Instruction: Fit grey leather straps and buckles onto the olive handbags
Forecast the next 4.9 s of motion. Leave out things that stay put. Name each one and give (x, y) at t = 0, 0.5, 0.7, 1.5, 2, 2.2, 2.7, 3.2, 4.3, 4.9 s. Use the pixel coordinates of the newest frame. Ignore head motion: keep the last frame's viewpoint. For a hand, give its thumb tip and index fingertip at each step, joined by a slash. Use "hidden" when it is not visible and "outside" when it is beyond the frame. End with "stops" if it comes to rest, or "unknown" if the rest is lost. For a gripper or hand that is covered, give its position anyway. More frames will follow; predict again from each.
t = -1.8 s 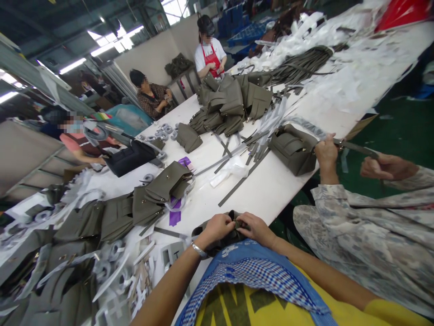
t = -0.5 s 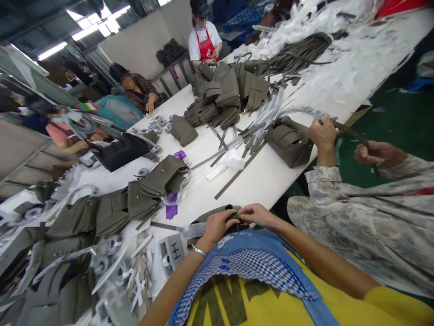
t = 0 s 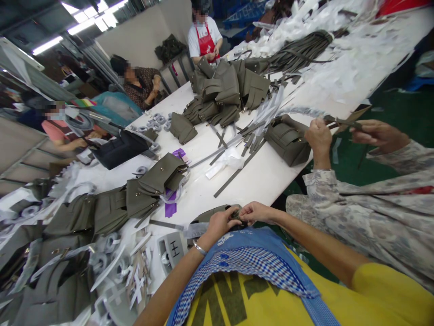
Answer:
olive handbag with gold buckles: (214, 218) (216, 217) (220, 216) (222, 216) (220, 215) (220, 215) (219, 215) (219, 214) (210, 232) (210, 232)
grey leather strap with plastic wrap: (191, 228) (195, 224) (197, 223) (196, 225) (195, 231) (194, 230) (195, 228) (195, 226) (197, 227) (202, 230)
left hand: (242, 223)/(239, 209) (238, 219)/(235, 214) (237, 219)/(234, 212) (235, 219)/(232, 212) (235, 220)/(228, 215) (233, 218)/(229, 215) (232, 218)/(229, 215) (231, 216)/(228, 218) (176, 226)/(178, 224) (162, 220)/(168, 216)
right hand: (241, 221)/(241, 221) (244, 215)/(242, 215) (252, 213)/(251, 213) (252, 207)/(248, 201) (237, 218)/(235, 215) (236, 217)/(234, 216) (236, 217)/(233, 216) (235, 216)/(235, 215) (211, 222)/(208, 216) (218, 233)/(222, 234)

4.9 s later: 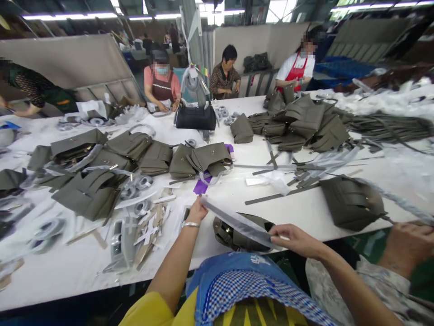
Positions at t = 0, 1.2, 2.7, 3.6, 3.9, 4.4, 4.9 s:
olive handbag with gold buckles: (241, 234) (241, 234) (252, 226) (243, 226) (243, 227) (244, 228) (248, 229)
grey leather strap with plastic wrap: (241, 224) (241, 196) (258, 215) (262, 217) (255, 214) (250, 213) (258, 217)
left hand: (200, 192)/(205, 193) (210, 166)/(208, 170) (226, 217)/(234, 208) (227, 213)/(227, 203) (226, 210)/(227, 201) (227, 212)/(229, 202) (239, 215)/(242, 210)
right hand: (271, 237)/(268, 240) (271, 222)/(263, 196) (230, 217)/(231, 215) (252, 212)/(243, 219) (245, 216)/(247, 230) (245, 215)/(252, 228) (239, 206)/(238, 197)

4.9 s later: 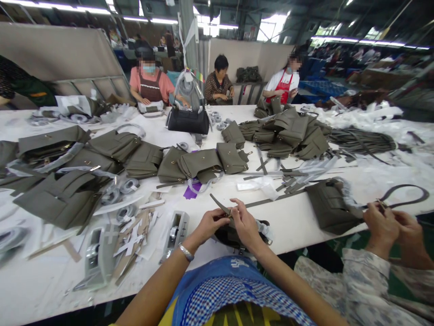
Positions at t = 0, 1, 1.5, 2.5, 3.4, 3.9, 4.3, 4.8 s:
grey leather strap with plastic wrap: (250, 222) (251, 208) (255, 212) (254, 214) (255, 210) (252, 208) (255, 218) (246, 218)
right hand: (231, 211)/(230, 202) (304, 182)/(296, 183) (252, 208)/(248, 209) (245, 213)/(241, 211) (237, 218)/(234, 215) (268, 197)/(266, 194) (277, 206)/(271, 207) (259, 217)/(261, 223)

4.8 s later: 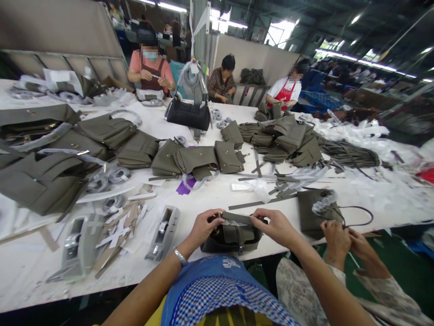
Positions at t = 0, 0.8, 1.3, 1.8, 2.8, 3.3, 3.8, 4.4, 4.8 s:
olive handbag with gold buckles: (231, 236) (235, 237) (239, 234) (243, 231) (230, 228) (240, 228) (249, 228) (227, 227) (226, 230)
grey leather strap with plastic wrap: (240, 219) (260, 221) (266, 223) (229, 207) (268, 215) (301, 215) (291, 208) (263, 224) (257, 223)
left hand: (223, 218)/(224, 212) (224, 225)/(224, 221) unknown
right hand: (253, 218)/(254, 225) (223, 230)/(228, 220) (227, 226)/(228, 218) (237, 215)/(235, 207) (284, 209)/(277, 208) (331, 195)/(322, 196) (362, 191)/(345, 187) (275, 228)/(270, 228) (273, 233)/(267, 234)

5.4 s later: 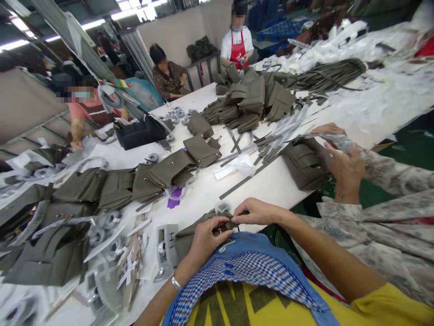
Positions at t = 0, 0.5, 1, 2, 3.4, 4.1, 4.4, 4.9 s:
olive handbag with gold buckles: (195, 235) (196, 236) (197, 234) (198, 226) (208, 235) (215, 224) (216, 222) (219, 219)
grey leather strap with plastic wrap: (224, 211) (222, 210) (220, 210) (202, 220) (221, 211) (224, 204) (225, 202) (231, 191)
left hand: (232, 232)/(230, 222) (232, 233)/(231, 221) (229, 229)/(224, 212) (154, 245)/(148, 238) (211, 224)/(214, 222) (219, 220)/(218, 225) (218, 218)/(221, 214) (218, 216)/(218, 211)
right hand: (236, 222)/(238, 227) (231, 224)/(235, 229) (230, 226)/(224, 215) (225, 213)/(217, 206) (227, 218)/(220, 209) (230, 214)/(223, 211) (231, 209)/(224, 202) (241, 183)/(225, 192)

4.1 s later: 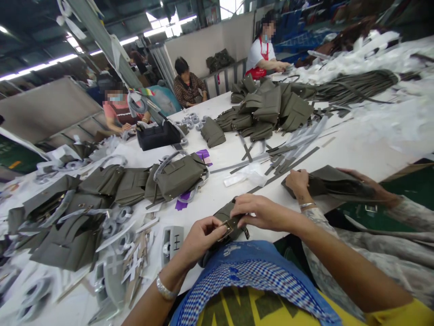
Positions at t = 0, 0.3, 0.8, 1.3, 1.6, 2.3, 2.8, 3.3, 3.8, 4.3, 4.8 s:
olive handbag with gold buckles: (222, 232) (223, 230) (226, 227) (232, 226) (230, 230) (227, 236) (228, 235) (227, 235) (212, 247) (213, 247) (214, 244)
grey leather strap with plastic wrap: (232, 212) (234, 210) (240, 199) (237, 203) (233, 205) (230, 208) (229, 215) (233, 224) (230, 204) (238, 208) (240, 207)
left hand: (227, 228)/(225, 233) (225, 225)/(229, 222) (226, 223)/(226, 218) (228, 226)/(223, 221) (227, 229)/(224, 223) (218, 235)/(225, 228) (211, 251)/(217, 248) (209, 259)/(210, 253) (210, 256)/(212, 247) (212, 252)/(215, 249) (212, 250)/(217, 249)
right hand: (238, 223)/(231, 220) (239, 218)/(233, 210) (251, 192)/(235, 200) (230, 221)/(228, 224) (229, 229)/(226, 230) (220, 244)/(215, 239) (216, 258)/(216, 246) (214, 268)/(215, 257) (211, 248)/(211, 241) (213, 256)/(211, 246) (216, 256)/(212, 247)

